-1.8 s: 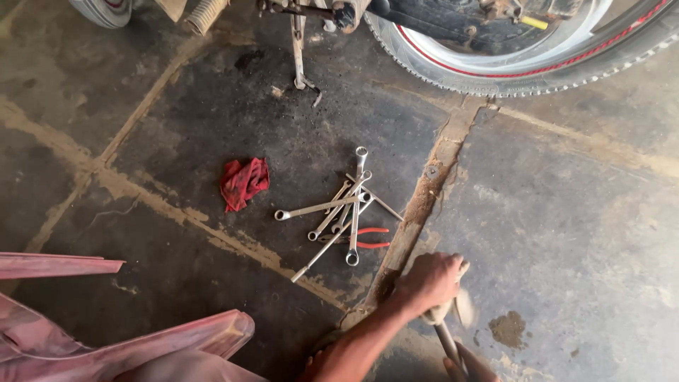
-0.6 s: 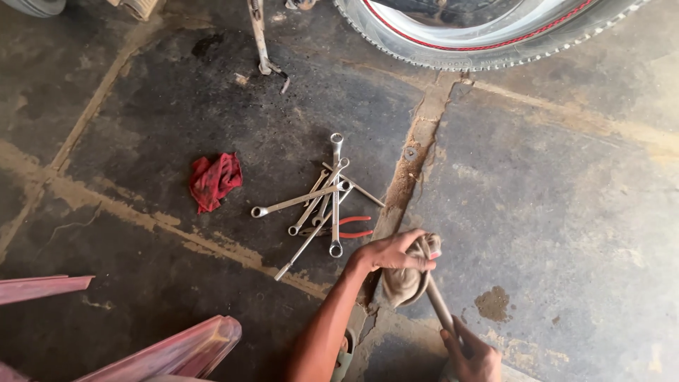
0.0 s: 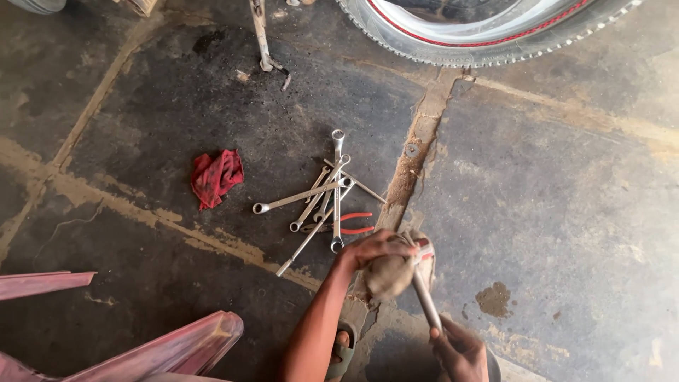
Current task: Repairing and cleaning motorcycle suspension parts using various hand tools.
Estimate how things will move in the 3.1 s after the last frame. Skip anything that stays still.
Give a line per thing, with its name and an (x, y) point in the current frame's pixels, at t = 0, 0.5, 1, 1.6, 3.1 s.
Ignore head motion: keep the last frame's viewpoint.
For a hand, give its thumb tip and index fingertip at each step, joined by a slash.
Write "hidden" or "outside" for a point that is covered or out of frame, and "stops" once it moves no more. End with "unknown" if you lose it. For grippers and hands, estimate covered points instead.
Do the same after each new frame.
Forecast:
red and silver hammer: (425, 300) (438, 284) (444, 262) (464, 246) (464, 246)
dirty beige rag: (390, 273) (427, 249) (413, 241) (436, 255) (416, 343)
red rag: (216, 177) (216, 177) (216, 177) (216, 177) (238, 157)
left hand: (410, 251)/(416, 258) (440, 244)/(430, 217) (400, 227)/(410, 234) (441, 249)/(443, 250) (257, 177)/(231, 172)
right hand: (430, 331)/(435, 319) (441, 308)/(438, 300) (439, 295)/(440, 286) (452, 263)/(473, 247) (433, 317)/(430, 321)

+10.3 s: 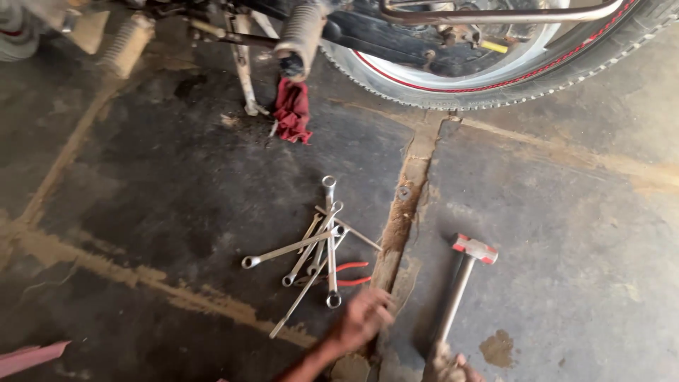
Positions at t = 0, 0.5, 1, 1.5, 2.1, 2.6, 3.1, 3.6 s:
dirty beige rag: (440, 368) (442, 368) (436, 360) (414, 379) outside stops
small metal washer: (403, 192) (403, 192) (403, 192) (403, 192) (403, 192) (410, 217) (429, 236) (467, 289)
left hand: (386, 312)/(389, 302) (395, 372)/(402, 352) outside (403, 353)/(407, 365) (375, 304)/(362, 290) (339, 357)/(337, 346) (340, 360)/(339, 349) (346, 357)/(344, 348)
right hand: (461, 378)/(443, 365) outside (473, 378)/(449, 372) outside/(412, 378) outside (422, 229)/(422, 213) (431, 229)/(433, 223) (499, 289)/(494, 280)

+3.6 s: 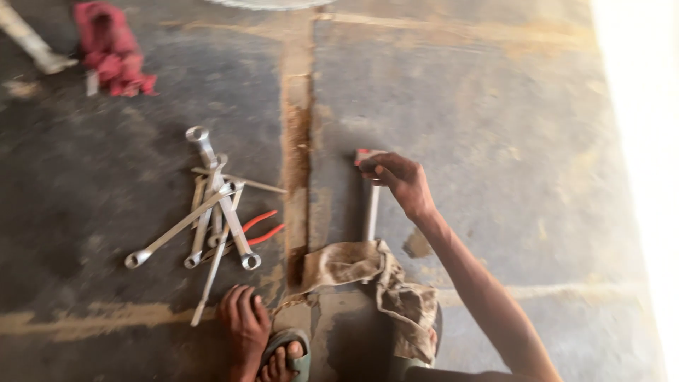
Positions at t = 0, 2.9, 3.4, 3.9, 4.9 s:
dirty beige rag: (382, 283) (382, 283) (382, 283) (335, 324) (339, 319)
small metal washer: (368, 168) outside hidden hidden hidden
right hand: (379, 167)/(373, 158) outside (407, 284)/(415, 253) (351, 321)/(340, 315) (338, 318)/(342, 299)

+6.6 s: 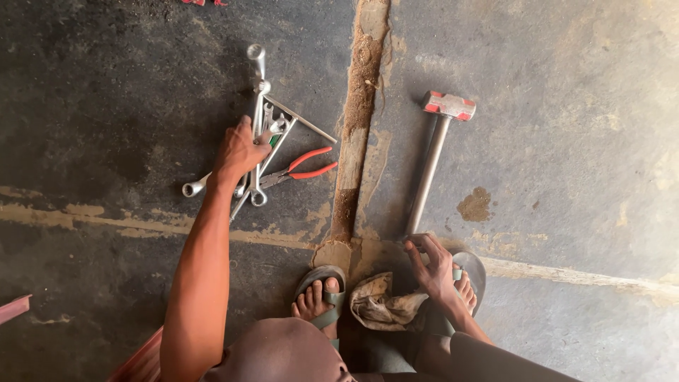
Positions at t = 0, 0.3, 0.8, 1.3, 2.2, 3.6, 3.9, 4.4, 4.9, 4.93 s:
bunch of steel spanners: (256, 133) (242, 132) (249, 137) (261, 128) (259, 134) (258, 138) (256, 140) (403, 226) (408, 221) (408, 222)
left hand: (265, 142)/(250, 126) (249, 141)/(247, 135) (272, 151)/(252, 142) (265, 136)/(253, 120) (257, 148)/(248, 134) (259, 152)/(252, 151) (261, 149)/(256, 149) (408, 240)/(401, 235) (401, 232)/(405, 219) (400, 232)/(405, 218)
right hand: (407, 245)/(409, 238) (407, 244)/(409, 239) (406, 245)/(409, 239) (405, 244)/(407, 240) (405, 244)/(408, 239) (404, 242)/(406, 237) (412, 240)/(410, 238) (428, 203)/(388, 188) (432, 199)/(414, 204) (432, 199)/(415, 203)

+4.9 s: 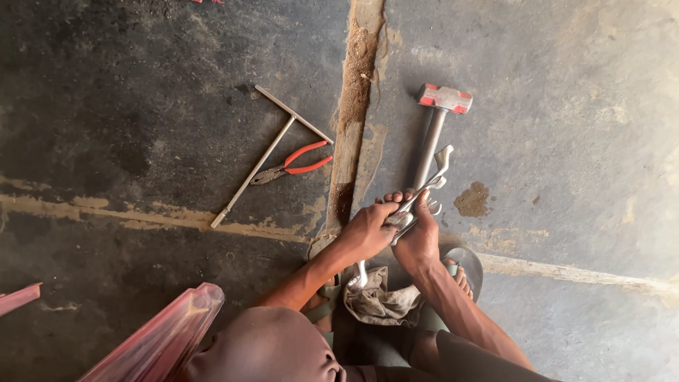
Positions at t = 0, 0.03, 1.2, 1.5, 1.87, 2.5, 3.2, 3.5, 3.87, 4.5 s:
bunch of steel spanners: (402, 215) (402, 216) (363, 233) (373, 233) (410, 201) (411, 197) (406, 191) (427, 203) (419, 220) (419, 219)
red-handled pliers: (295, 163) (295, 163) (295, 163) (295, 163) (295, 163) (295, 163) (295, 163) (295, 163) (292, 165) (240, 174)
left hand: (396, 226)/(400, 213) (395, 226)/(400, 212) (374, 182)/(369, 177) (375, 185)/(373, 185) (349, 214)/(384, 225) (348, 215)/(375, 219) (339, 219)/(358, 219) (308, 171)/(289, 155) (302, 179)/(297, 156) (246, 177)/(233, 148)
right hand: (426, 192)/(408, 198) (426, 192)/(408, 197) (368, 218)/(358, 213) (379, 214)/(368, 211) (420, 183)/(412, 181) (414, 185)/(406, 186) (392, 195)/(387, 193) (416, 216)/(410, 214) (412, 228)/(406, 228) (412, 225)/(405, 224)

